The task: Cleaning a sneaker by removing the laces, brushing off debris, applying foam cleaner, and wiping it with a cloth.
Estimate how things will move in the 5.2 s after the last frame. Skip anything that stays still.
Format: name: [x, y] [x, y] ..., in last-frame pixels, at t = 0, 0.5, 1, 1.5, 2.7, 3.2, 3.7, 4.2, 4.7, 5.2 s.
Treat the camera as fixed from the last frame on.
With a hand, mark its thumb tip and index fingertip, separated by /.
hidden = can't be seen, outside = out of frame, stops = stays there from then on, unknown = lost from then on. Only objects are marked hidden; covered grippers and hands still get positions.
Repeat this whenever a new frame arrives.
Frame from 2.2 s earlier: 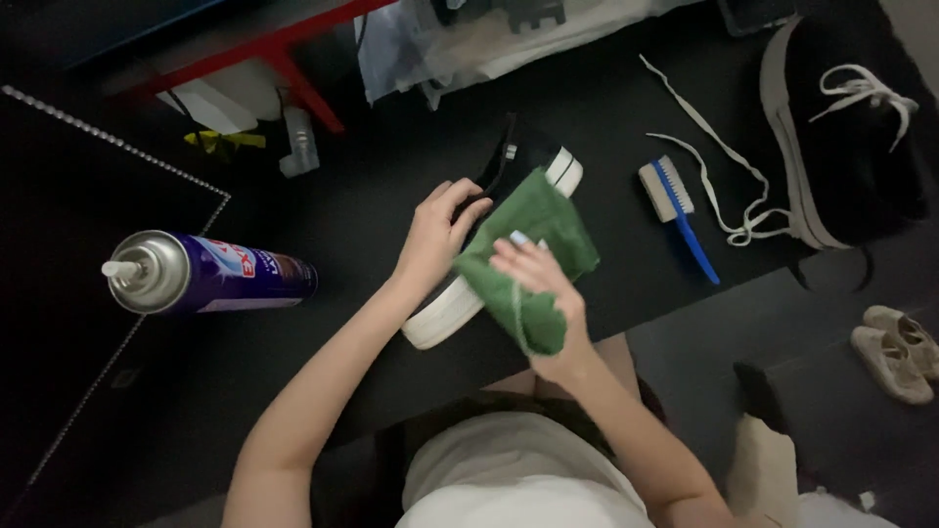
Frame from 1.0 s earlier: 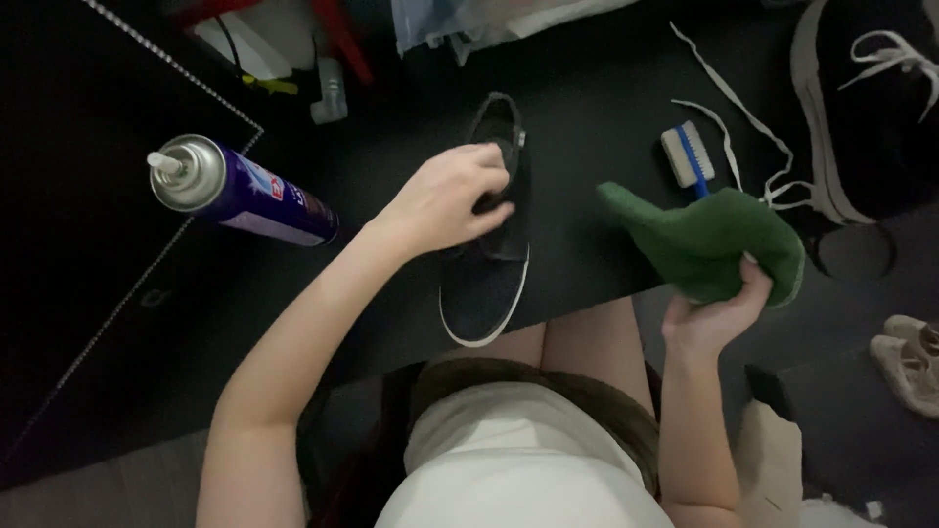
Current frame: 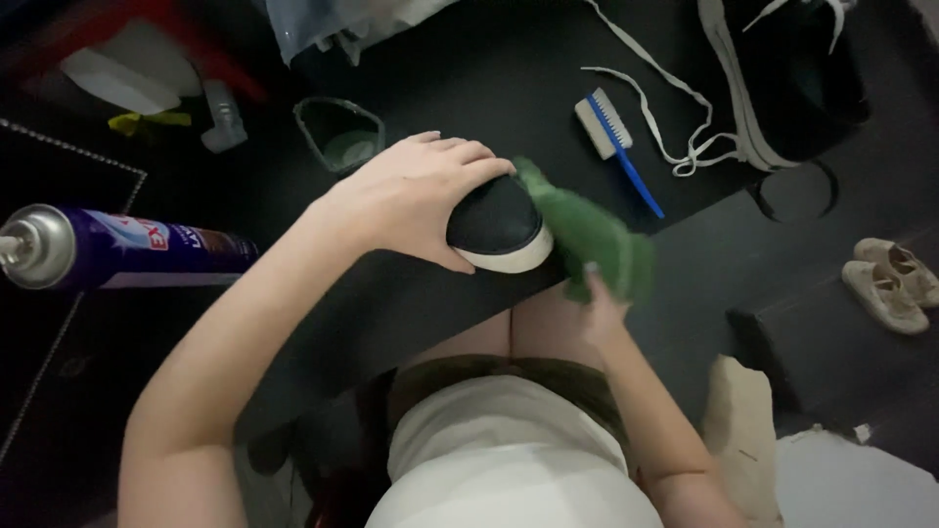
black sneaker without laces: [433, 191] [418, 182] [415, 172] [416, 174] [435, 167] [445, 202] [443, 181] [438, 174] [440, 185] [442, 189]
green cloth: [590, 239] [536, 198] [533, 199] [541, 194] [548, 186] [594, 168] [566, 159] [449, 226] [586, 151] [553, 153]
left hand: [465, 275]/[507, 172] [470, 258]/[496, 137] [460, 235]/[487, 113] [465, 260]/[487, 128] [497, 245]/[510, 114] [535, 231]/[509, 144] [412, 183]/[376, 178] [394, 167]/[365, 195] [393, 171]/[365, 205] [391, 168]/[366, 205]
right hand: [578, 260]/[625, 294] [517, 233]/[520, 202] [513, 226]/[491, 238] [530, 200]/[534, 164] [494, 232]/[506, 203] [588, 177]/[610, 155] [538, 158]/[567, 112] [420, 262]/[407, 217] [574, 156]/[580, 141] [542, 158]/[552, 112]

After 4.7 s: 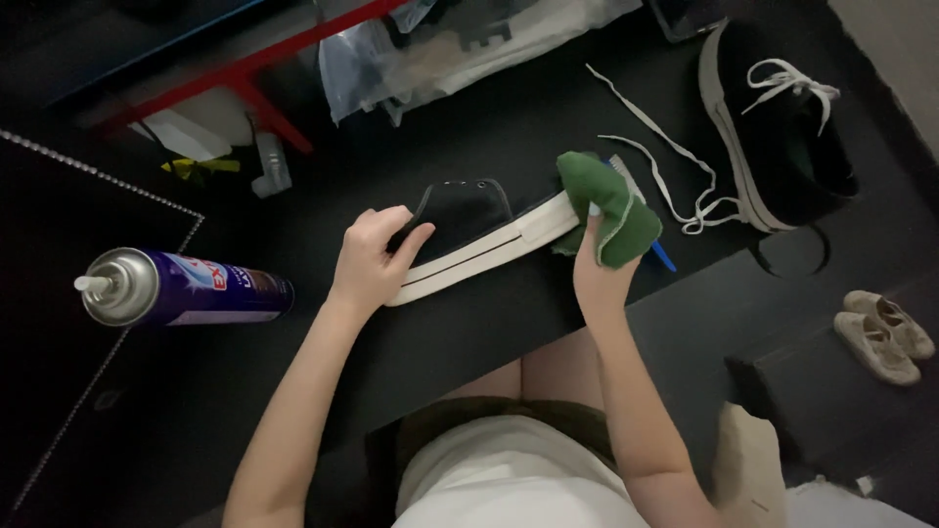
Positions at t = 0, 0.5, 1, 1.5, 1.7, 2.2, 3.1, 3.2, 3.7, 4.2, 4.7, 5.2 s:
black sneaker without laces: [477, 235] [477, 238] [477, 236] [440, 265] [445, 265] [443, 261] [434, 252] [435, 255] [433, 248] [429, 246] [432, 242] [421, 248]
green cloth: [607, 208] [583, 211] [488, 316] [569, 210] [564, 211] [540, 209] [466, 286] [465, 283] [521, 214] [463, 274] [470, 285] [502, 253]
left hand: [435, 220]/[407, 250] [432, 217]/[407, 250] [427, 220]/[395, 254] [389, 252]/[359, 292] [390, 249]/[361, 293] [391, 242]/[366, 288] [384, 242]/[361, 284] [385, 249]/[360, 289] [377, 238]/[373, 281] [378, 241]/[374, 284] [380, 243]/[369, 286] [377, 241]/[367, 286]
right hand: [597, 212]/[602, 199] [572, 214]/[583, 175] [515, 288]/[504, 243] [544, 221]/[563, 193] [549, 213]/[582, 196] [514, 247]/[517, 210] [443, 331]/[414, 301] [464, 311]/[430, 286] [521, 226]/[510, 207] [465, 289]/[456, 267] [483, 296]/[475, 274] [498, 271]/[495, 253]

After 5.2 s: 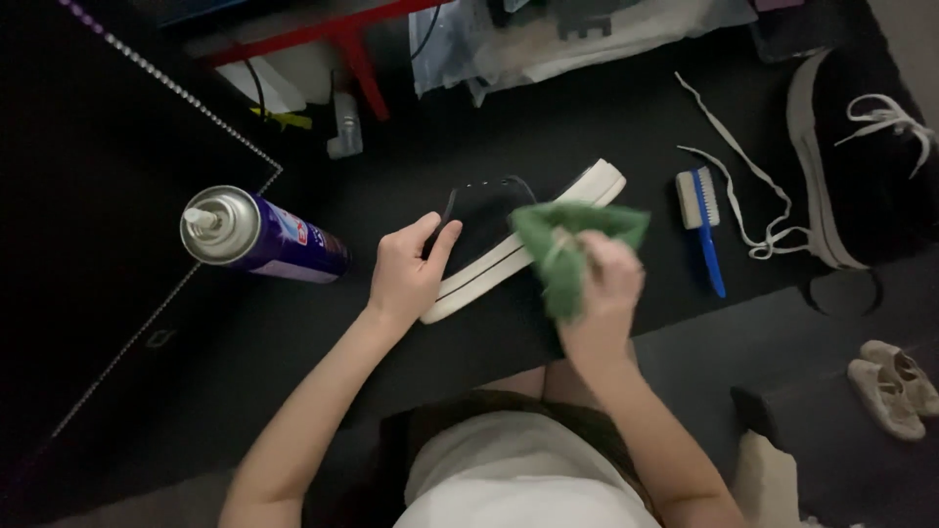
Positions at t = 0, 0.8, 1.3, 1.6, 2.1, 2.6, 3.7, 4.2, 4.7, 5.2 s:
green cloth: [574, 249] [466, 321] [547, 249] [481, 294] [449, 360] [501, 278] [560, 231] [466, 300] [592, 213] [610, 254]
left hand: [456, 219]/[438, 262] [447, 223]/[434, 257] [436, 222]/[433, 256] [434, 222]/[430, 256] [435, 222]/[427, 258] [432, 221]/[432, 255] [437, 226]/[434, 257] [442, 231]/[431, 257] [440, 227]/[433, 260] [488, 212]/[451, 239]
right hand: [566, 267]/[567, 248] [465, 340]/[445, 317] [520, 263]/[524, 243] [459, 316]/[456, 288] [460, 370]/[444, 363] [489, 292]/[478, 272] [556, 256]/[545, 237] [479, 307]/[462, 307] [572, 228]/[586, 204] [588, 273]/[598, 248]

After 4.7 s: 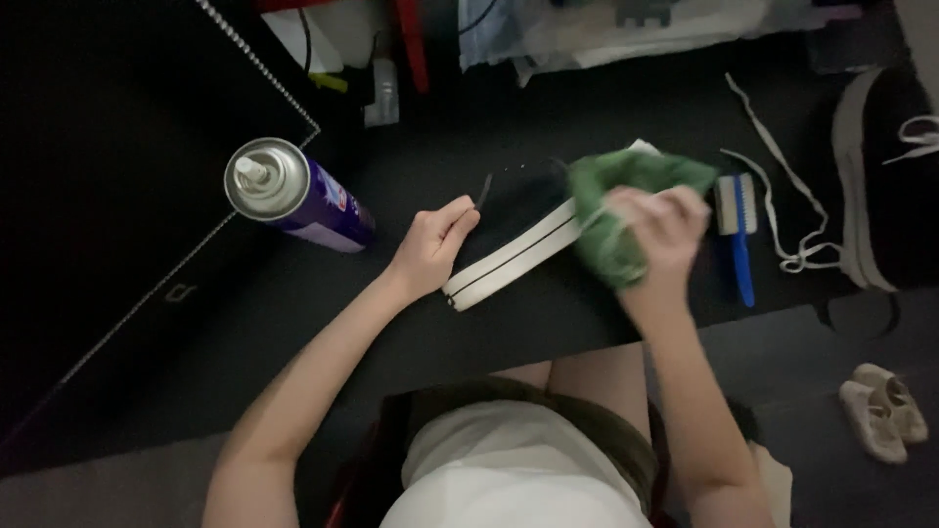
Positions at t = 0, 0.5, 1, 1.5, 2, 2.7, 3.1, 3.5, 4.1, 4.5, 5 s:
black sneaker without laces: [536, 217] [549, 223] [563, 218] [560, 217] [560, 220] [563, 231] [557, 223] [565, 246] [546, 264] [543, 260] [559, 234]
green cloth: [631, 208] [644, 252] [669, 186] [693, 180] [672, 191] [591, 308] [490, 318] [516, 369] [694, 301] [667, 317] [715, 312]
left hand: [476, 209]/[465, 243] [531, 198]/[489, 222] [551, 181]/[509, 211] [546, 179]/[509, 211] [546, 180]/[521, 208] [512, 240]/[496, 243] [499, 234]/[486, 241] [520, 247]/[492, 257] [539, 309]/[514, 255] [546, 287]/[504, 269] [499, 216]/[514, 202]
right hand: [607, 223]/[627, 199] [619, 270]/[632, 245] [642, 199]/[681, 161] [687, 167]/[701, 173] [668, 184]/[690, 160] [579, 351]/[580, 314] [479, 354]/[454, 323] [510, 410]/[499, 387] [696, 304]/[683, 339] [669, 327]/[669, 306] [731, 322]/[723, 320]

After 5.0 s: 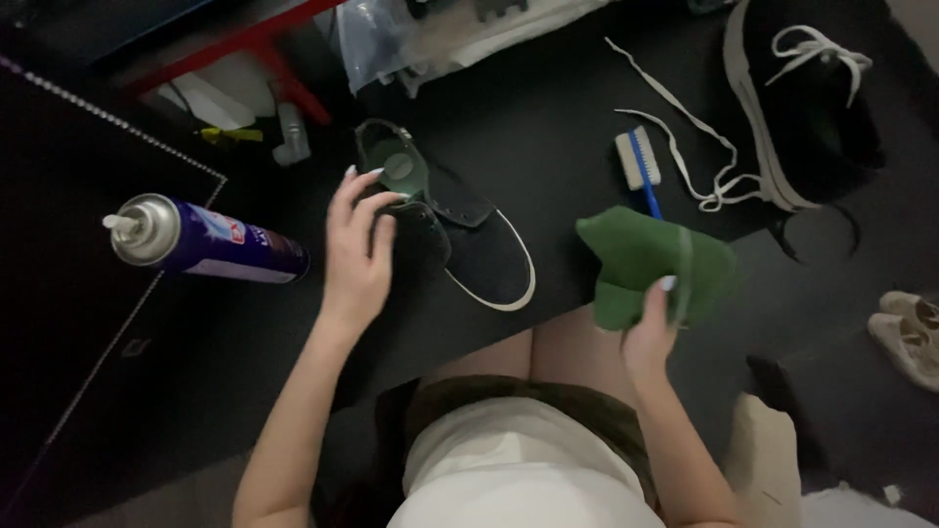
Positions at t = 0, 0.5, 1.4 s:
green cloth: [653, 265] [539, 251] [580, 231]
left hand: [385, 215]/[397, 199] [438, 227]/[400, 207] [443, 226]/[415, 183]
right hand: [663, 272]/[668, 272] [541, 282]/[536, 249] [575, 253]/[577, 216]

